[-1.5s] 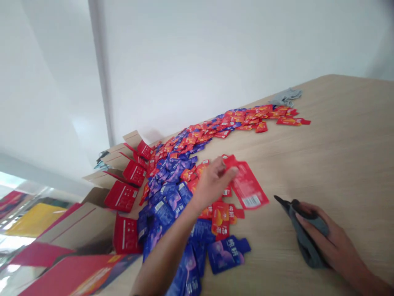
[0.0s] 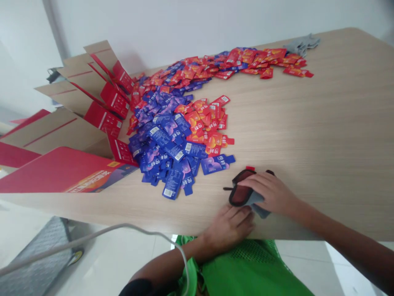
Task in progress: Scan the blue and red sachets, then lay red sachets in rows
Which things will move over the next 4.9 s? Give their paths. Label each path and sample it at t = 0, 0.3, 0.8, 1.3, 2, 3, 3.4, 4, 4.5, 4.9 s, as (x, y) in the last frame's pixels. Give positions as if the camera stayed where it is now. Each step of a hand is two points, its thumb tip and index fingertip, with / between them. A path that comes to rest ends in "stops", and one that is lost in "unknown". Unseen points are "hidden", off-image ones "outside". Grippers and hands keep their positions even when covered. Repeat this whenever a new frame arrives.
dark sunglasses with grey cloth: (249, 192) (250, 170) (247, 191) (248, 188) (245, 197) (249, 180) (286, 156) (290, 169) stops
red sachet: (248, 187) (248, 189) (245, 186) (245, 186) (246, 185) (248, 190) (248, 182) (253, 185) (267, 189) (256, 190)
left hand: (253, 229)/(255, 216) (253, 228)/(254, 216) (245, 218)/(251, 216) (245, 217)/(251, 214) (242, 214)/(248, 215) (245, 216)/(251, 213) (252, 201)/(252, 194) (256, 189)/(252, 167) (269, 197)/(275, 199) (248, 220)/(252, 210)
right hand: (253, 192)/(242, 183) (248, 171)/(241, 162) (245, 192)/(236, 184) (252, 188)/(242, 177) (250, 199)/(239, 189) (248, 184)/(241, 174) (280, 150)/(286, 140) (288, 160)/(292, 154) (289, 159)/(291, 154) (286, 161)/(289, 153)

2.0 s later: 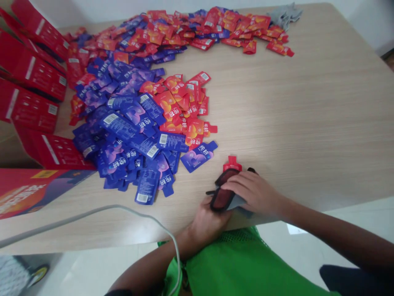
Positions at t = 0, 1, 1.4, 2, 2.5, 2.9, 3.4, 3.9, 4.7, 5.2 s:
dark sunglasses with grey cloth: (231, 192) (234, 172) (272, 146) (273, 157) (274, 157) (273, 157) (233, 189) (264, 162) (234, 184) (258, 146)
red sachet: (231, 177) (234, 183) (234, 176) (237, 176) (256, 185) (241, 182) (241, 179) (238, 182) stops
left hand: (228, 209)/(233, 208) (231, 210)/(237, 206) (239, 196)/(238, 189) (240, 180)/(236, 158) (259, 194)/(264, 195) (234, 214)/(238, 203) (232, 217)/(235, 207) stops
right hand: (236, 193)/(225, 184) (233, 176)/(226, 166) (267, 139)/(272, 129) (272, 149)/(275, 142) (273, 149)/(274, 142) (271, 150)/(273, 141) (236, 192)/(228, 181) (260, 167)/(258, 151) (239, 184)/(231, 173) (257, 150)/(253, 137)

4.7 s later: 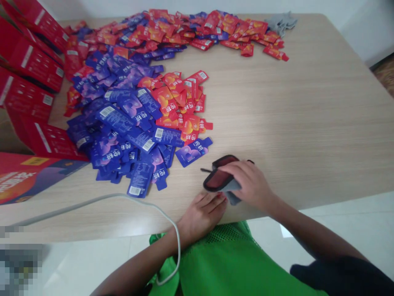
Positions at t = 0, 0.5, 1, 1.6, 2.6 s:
dark sunglasses with grey cloth: (225, 178) (250, 143) (231, 166) (227, 183) (267, 141)
left hand: (223, 211)/(227, 205) (222, 211)/(228, 203) (221, 211)/(227, 203) (221, 210)/(227, 204) (235, 182)/(231, 165)
right hand: (230, 179)/(223, 168) (249, 147)/(246, 134) (228, 171)/(224, 160) (227, 184)/(218, 175) (265, 136)/(269, 127)

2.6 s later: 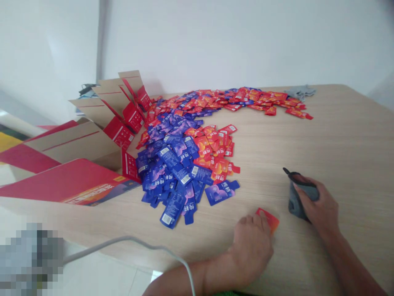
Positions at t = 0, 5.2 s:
left hand: (266, 235)/(261, 213) (174, 124)/(173, 123)
right hand: (298, 188)/(301, 179) (256, 148)/(253, 142)

